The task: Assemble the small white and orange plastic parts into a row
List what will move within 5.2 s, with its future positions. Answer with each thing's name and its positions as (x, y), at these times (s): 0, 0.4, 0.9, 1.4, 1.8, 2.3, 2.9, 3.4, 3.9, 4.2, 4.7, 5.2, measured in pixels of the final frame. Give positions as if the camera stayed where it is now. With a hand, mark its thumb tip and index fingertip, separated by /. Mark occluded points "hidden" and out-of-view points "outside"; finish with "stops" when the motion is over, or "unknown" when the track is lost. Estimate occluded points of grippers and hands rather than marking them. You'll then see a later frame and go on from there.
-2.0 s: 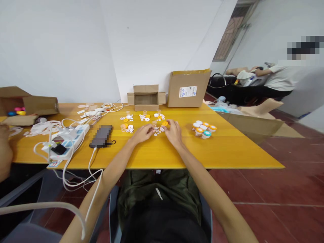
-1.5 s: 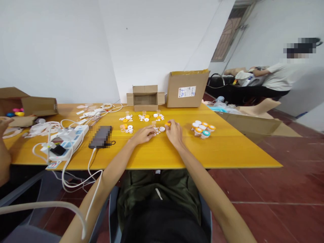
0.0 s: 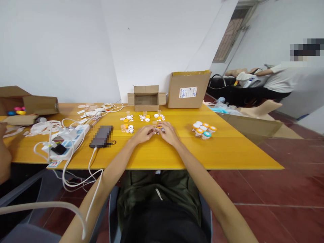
left hand: (152, 133)/(155, 134) (154, 131)/(155, 133) (153, 132)/(155, 133) (152, 133)/(157, 135) (152, 133)/(155, 136) (151, 132)/(153, 134) (149, 128)/(152, 129) (150, 127)/(152, 129) (154, 129)/(157, 131) (154, 129)/(157, 132) (154, 130)/(157, 131) (151, 126)/(153, 128)
right hand: (156, 129)/(154, 129) (154, 133)/(152, 132) (156, 132)/(154, 133) (158, 131)/(155, 131) (157, 131)/(155, 131) (156, 132)/(153, 132) (160, 131)/(156, 128) (162, 131)/(160, 127) (155, 133)/(152, 127) (155, 132)/(153, 127) (154, 131)/(153, 126) (161, 129)/(160, 127)

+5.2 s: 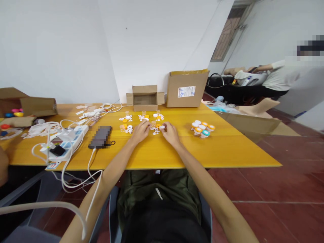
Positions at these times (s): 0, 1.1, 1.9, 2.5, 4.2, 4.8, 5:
white round cap: (162, 127) hidden hidden hidden (173, 117) stops
bunch of tiny white pieces: (155, 132) (151, 130) hidden hidden (168, 117) stops
left hand: (150, 126)/(152, 128) (147, 124)/(149, 126) (146, 127)/(149, 129) (147, 130)/(149, 132) (142, 123)/(146, 124) (152, 133)/(153, 137) (151, 133)/(153, 136)
right hand: (160, 128)/(159, 127) (150, 129)/(150, 128) (168, 118)/(170, 119) (164, 114)/(164, 116) (142, 133)/(141, 133) (177, 121)/(178, 121) (176, 120)/(178, 121)

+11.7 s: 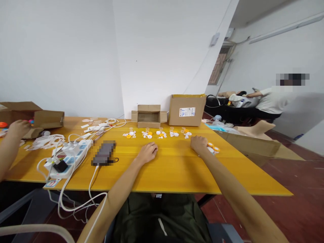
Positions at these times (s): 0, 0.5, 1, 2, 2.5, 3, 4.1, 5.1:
left hand: (155, 150)/(157, 152) (157, 150)/(159, 152) (156, 150)/(162, 147) (159, 152)/(158, 147) (159, 144)/(156, 146) (156, 142)/(155, 147) (157, 152)/(159, 144) (157, 151)/(159, 144)
right hand: (188, 143)/(188, 142) (177, 144)/(177, 142) (155, 148)/(156, 145) (157, 147)/(156, 144) (157, 148)/(158, 144) (156, 148)/(157, 143) stops

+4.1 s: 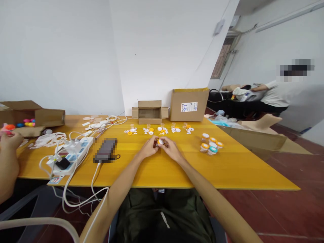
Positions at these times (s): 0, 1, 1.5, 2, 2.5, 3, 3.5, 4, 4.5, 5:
left hand: (158, 148)/(160, 141) (158, 148)/(160, 140) (158, 148)/(161, 140) (158, 147)/(160, 140) (159, 145)/(158, 138) (160, 141)/(157, 141) (162, 146)/(159, 144) (162, 146)/(160, 144) (161, 148)/(159, 143) (158, 149)/(160, 140)

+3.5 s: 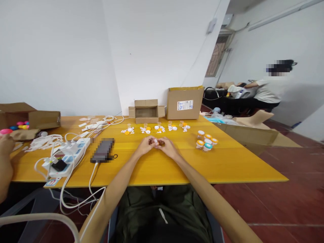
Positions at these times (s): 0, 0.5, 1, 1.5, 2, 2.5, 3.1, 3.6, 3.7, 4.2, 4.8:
small clear cup: (155, 140) (157, 140) (157, 139) (157, 138) (156, 139) (156, 139) (156, 139) (161, 138) (162, 141) (166, 140) (168, 138)
right hand: (153, 147)/(154, 144) (156, 145)/(155, 143) (153, 142)/(153, 142) (153, 144)/(152, 141) (153, 144)/(151, 140) (154, 144)/(151, 139) (155, 143)/(151, 139) (160, 138)/(161, 134) (161, 139)/(161, 136) (164, 141)/(164, 134) (164, 137)/(163, 134)

